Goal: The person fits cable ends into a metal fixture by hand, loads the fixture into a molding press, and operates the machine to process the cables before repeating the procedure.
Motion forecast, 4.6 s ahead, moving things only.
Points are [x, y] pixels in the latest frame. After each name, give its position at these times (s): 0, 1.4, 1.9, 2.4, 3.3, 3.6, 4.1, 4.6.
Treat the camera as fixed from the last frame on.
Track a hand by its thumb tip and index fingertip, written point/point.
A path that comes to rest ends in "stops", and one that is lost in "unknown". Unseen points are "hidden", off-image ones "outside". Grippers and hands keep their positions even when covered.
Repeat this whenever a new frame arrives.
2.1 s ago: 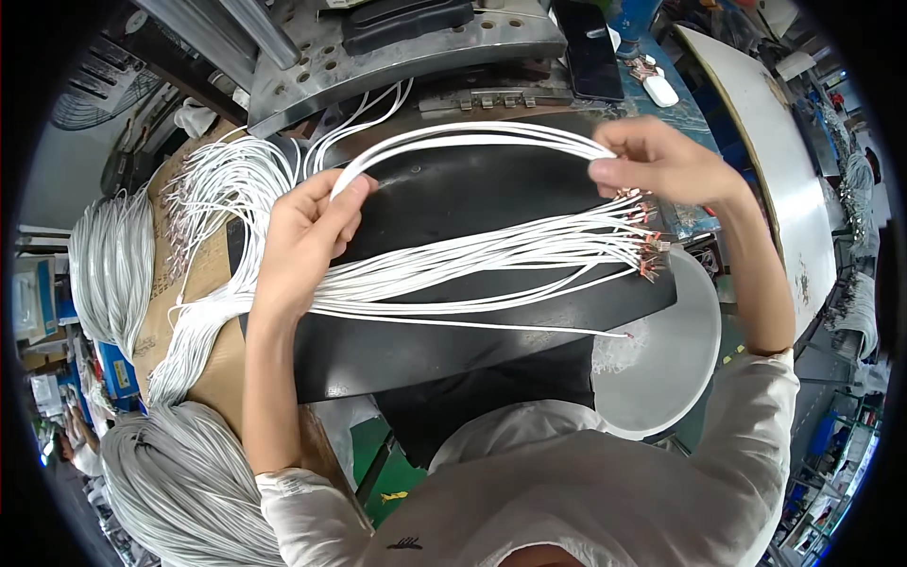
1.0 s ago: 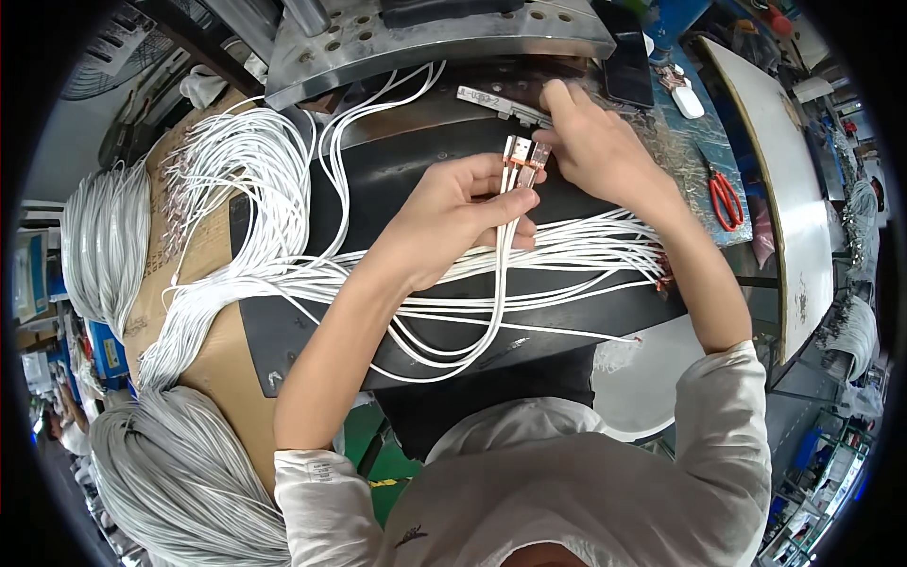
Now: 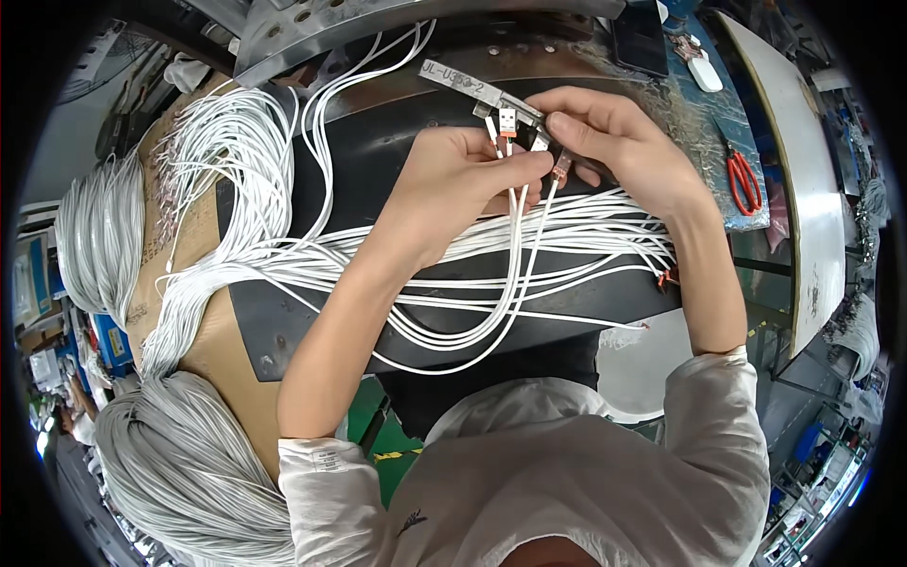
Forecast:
bunch of four white USB cables: [507, 295] [538, 269] [545, 255] [545, 255] [559, 167] [513, 119] [456, 137] [464, 116]
metal fixture bar: [496, 98] [520, 113] [542, 116] [542, 116] [525, 111] [462, 27] hidden hidden
bunch of four white USB cables: [315, 130] [315, 130] [316, 110] [316, 103] hidden hidden hidden hidden
metal fixture bar: hidden hidden hidden outside [519, 59] stops
left hand: [541, 154]/[535, 162] [467, 115]/[457, 148] [441, 43]/[438, 13] [461, 44]/[443, 46] [603, 254]/[567, 177] [602, 200]/[540, 159] [464, 50]/[444, 52] [338, 68]/[327, 70]
right hand: [546, 120]/[521, 112] [547, 126]/[537, 92] outside outside [609, 117]/[599, 97] [537, 20]/[519, 7] outside [414, 31]/[430, 24]

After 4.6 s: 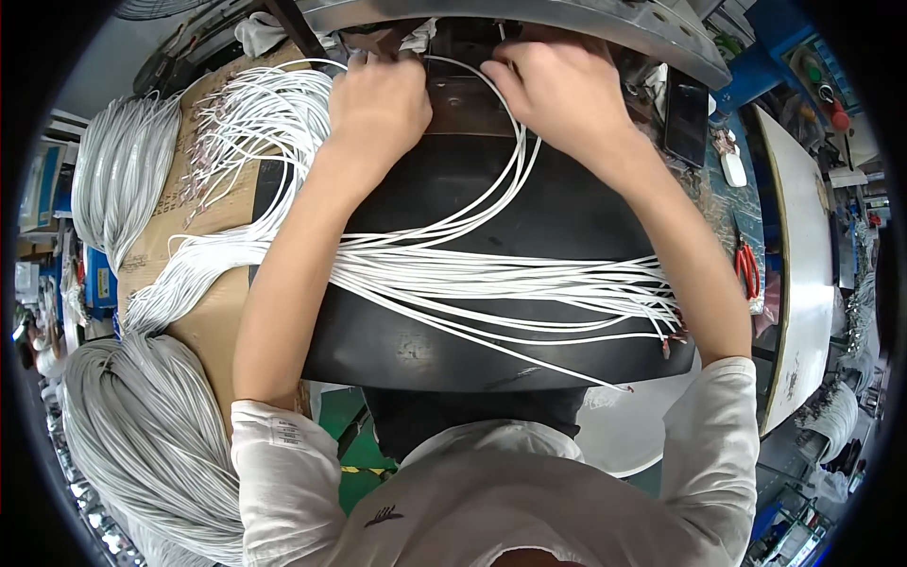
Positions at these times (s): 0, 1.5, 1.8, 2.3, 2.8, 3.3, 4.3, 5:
bunch of four white USB cables: [516, 163] [590, 141] stops
metal fixture bar: [586, 127] [586, 127] [586, 127] [586, 127] [586, 127] [586, 127] [586, 127] [531, 148]
bunch of four white USB cables: hidden hidden hidden hidden hidden [588, 268] [628, 308] [498, 248]
left hand: [417, 84]/[406, 81] [463, 167]/[460, 109] [401, 427]/[435, 404] [368, 381]/[385, 363] [481, 439]/[508, 402] [510, 273]/[530, 247] [675, 276]/[668, 282] [527, 205]/[526, 190]
right hand: [502, 73]/[515, 70] [536, 393]/[505, 349] [580, 406]/[550, 395] [609, 382]/[581, 359] [517, 470]/[498, 444] [650, 290]/[649, 261] [748, 168]/[706, 163] [549, 183]/[560, 155]

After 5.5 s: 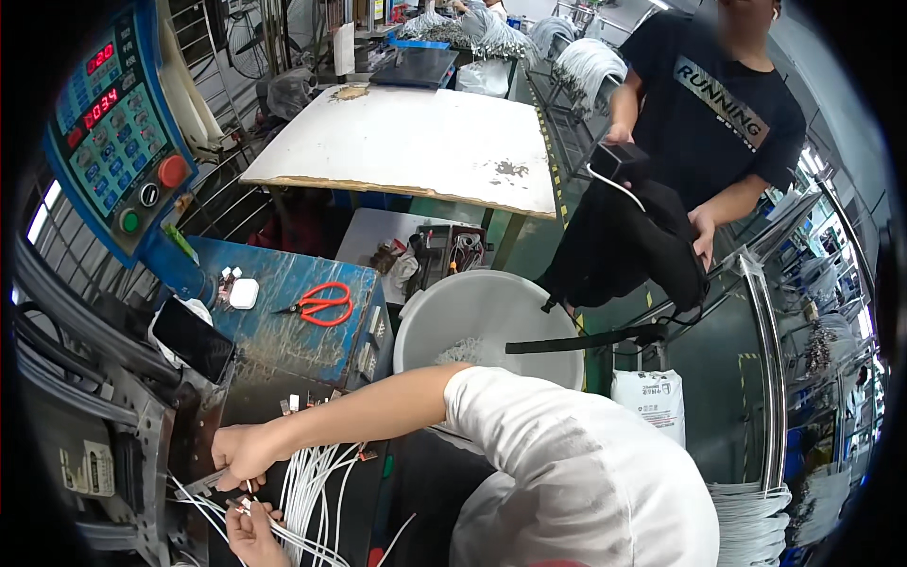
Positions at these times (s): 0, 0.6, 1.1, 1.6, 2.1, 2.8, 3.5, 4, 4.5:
metal fixture bar: [207, 483] [206, 491] hidden hidden hidden [206, 494] [229, 427] [209, 449] [224, 504]
bunch of four white USB cables: [300, 543] [316, 566] outside outside [317, 553] [306, 502] [298, 449] [334, 498] [333, 544]
left hand: [259, 505]/[251, 500] [247, 512]/[248, 513] [237, 526]/[238, 527] [249, 530]/[243, 527] [255, 505]/[247, 500] [246, 497]/[245, 494] [267, 446]/[259, 455] unknown
right hand: [226, 486]/[239, 485] [228, 498]/[243, 497] [218, 514]/[225, 500] [212, 502]/[227, 496] [221, 489]/[233, 485] [222, 480]/[238, 479] [225, 424]/[235, 428] [238, 460]/[232, 451] [244, 506]/[242, 500]

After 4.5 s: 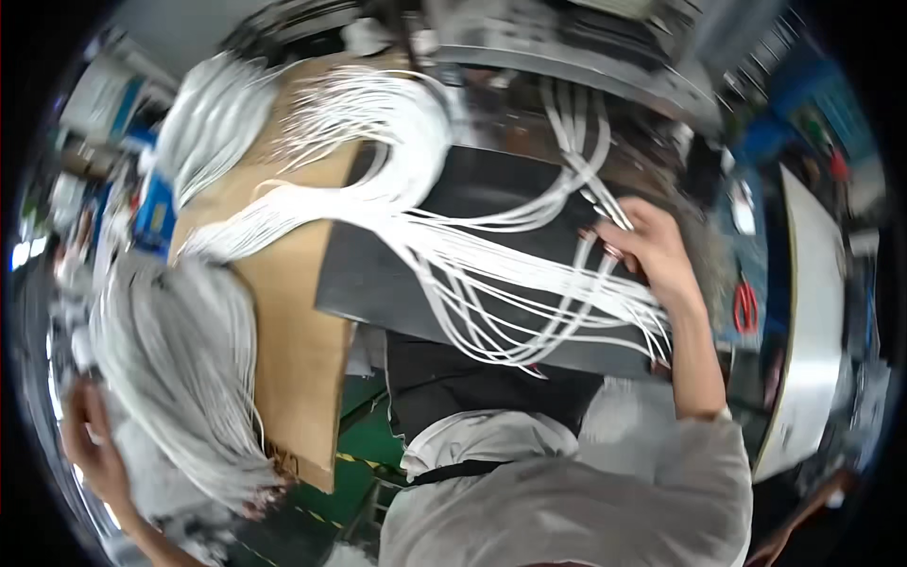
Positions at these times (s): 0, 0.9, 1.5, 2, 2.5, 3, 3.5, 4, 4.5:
metal fixture bar: [602, 201] [620, 193] [622, 178] [652, 204] [645, 219] [661, 218] [653, 188] [629, 200] [635, 208]
bunch of four white USB cables: [560, 323] [575, 286] [608, 261] [610, 261] [592, 325] [604, 335] [573, 296] [593, 275] [572, 300]
left hand: [89, 393]/[87, 379] [609, 255]/[593, 239] [628, 238]/[623, 234] [598, 216]/[600, 212] [640, 251]/[638, 260] [638, 245]/[625, 246] [588, 234]/[583, 238] [628, 222]/[617, 226] [614, 211]/[610, 228]
right hand: [606, 229]/[606, 224] [609, 227]/[614, 211] [623, 208]/[620, 203] [639, 234]/[644, 223] [646, 251]/[643, 234] [660, 249]/[657, 231] [644, 219]/[645, 199] [618, 229]/[620, 207] [622, 243]/[626, 218]

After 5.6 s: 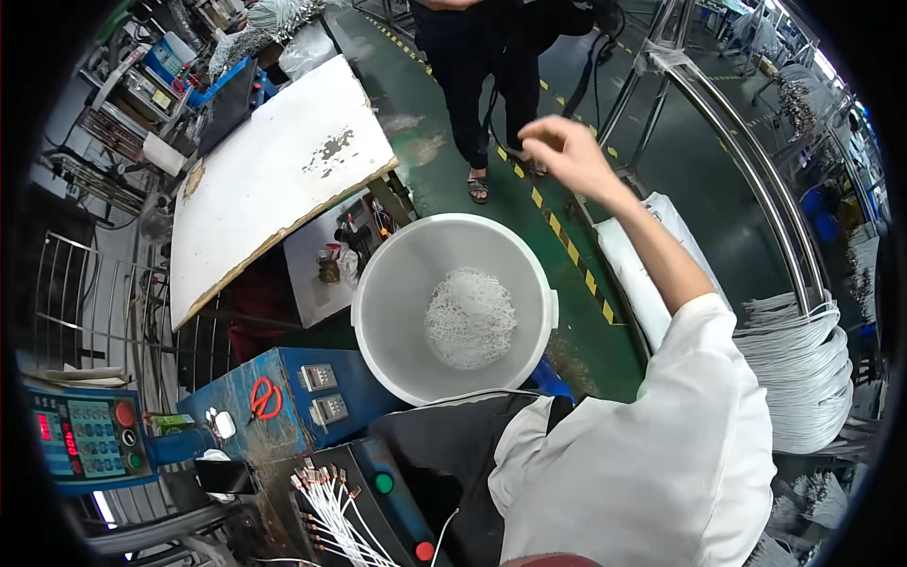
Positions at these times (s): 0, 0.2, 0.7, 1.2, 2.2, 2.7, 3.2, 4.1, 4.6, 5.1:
left hand: outside/[303, 566] [302, 560]/[303, 554] [310, 560]/[308, 554] [303, 560]/[302, 554] outside/[303, 563] [301, 560]/[301, 553] [305, 566]/[305, 562] [321, 562]/[328, 561] [315, 566]/[313, 560] outside/[311, 558]
right hand: [527, 143]/[525, 137] [513, 47]/[511, 31] [582, 104]/[587, 76] [617, 171]/[619, 156] [519, 98]/[524, 88] [471, 123]/[494, 93] [467, 71]/[495, 49] [514, 32]/[574, 36] [517, 14]/[574, 15] [529, 81]/[540, 48]

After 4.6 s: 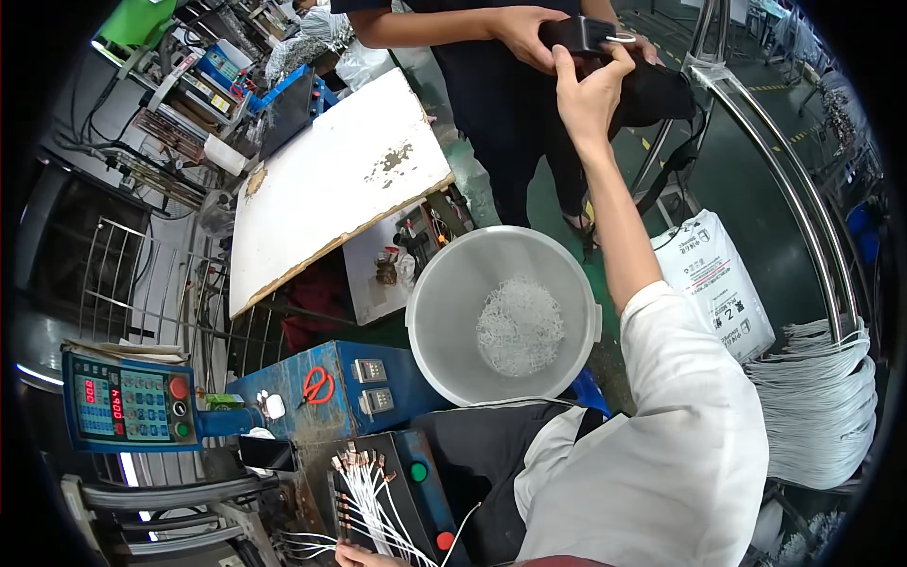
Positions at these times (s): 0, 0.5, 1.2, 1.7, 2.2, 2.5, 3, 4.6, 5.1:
left hand: [340, 544]/[339, 539] [334, 543]/[338, 536] [342, 545]/[343, 537] [350, 554]/[351, 548] [358, 557]/[359, 554] outside/[378, 566] outside unknown
right hand: [559, 45]/[613, 43] [575, 110]/[583, 78] [634, 27]/outside [579, 136]/[579, 115] [536, 464]/[523, 454] [531, 463]/[526, 452] [473, 502]/[464, 501] [387, 532]/[382, 535] [395, 507]/[369, 501]

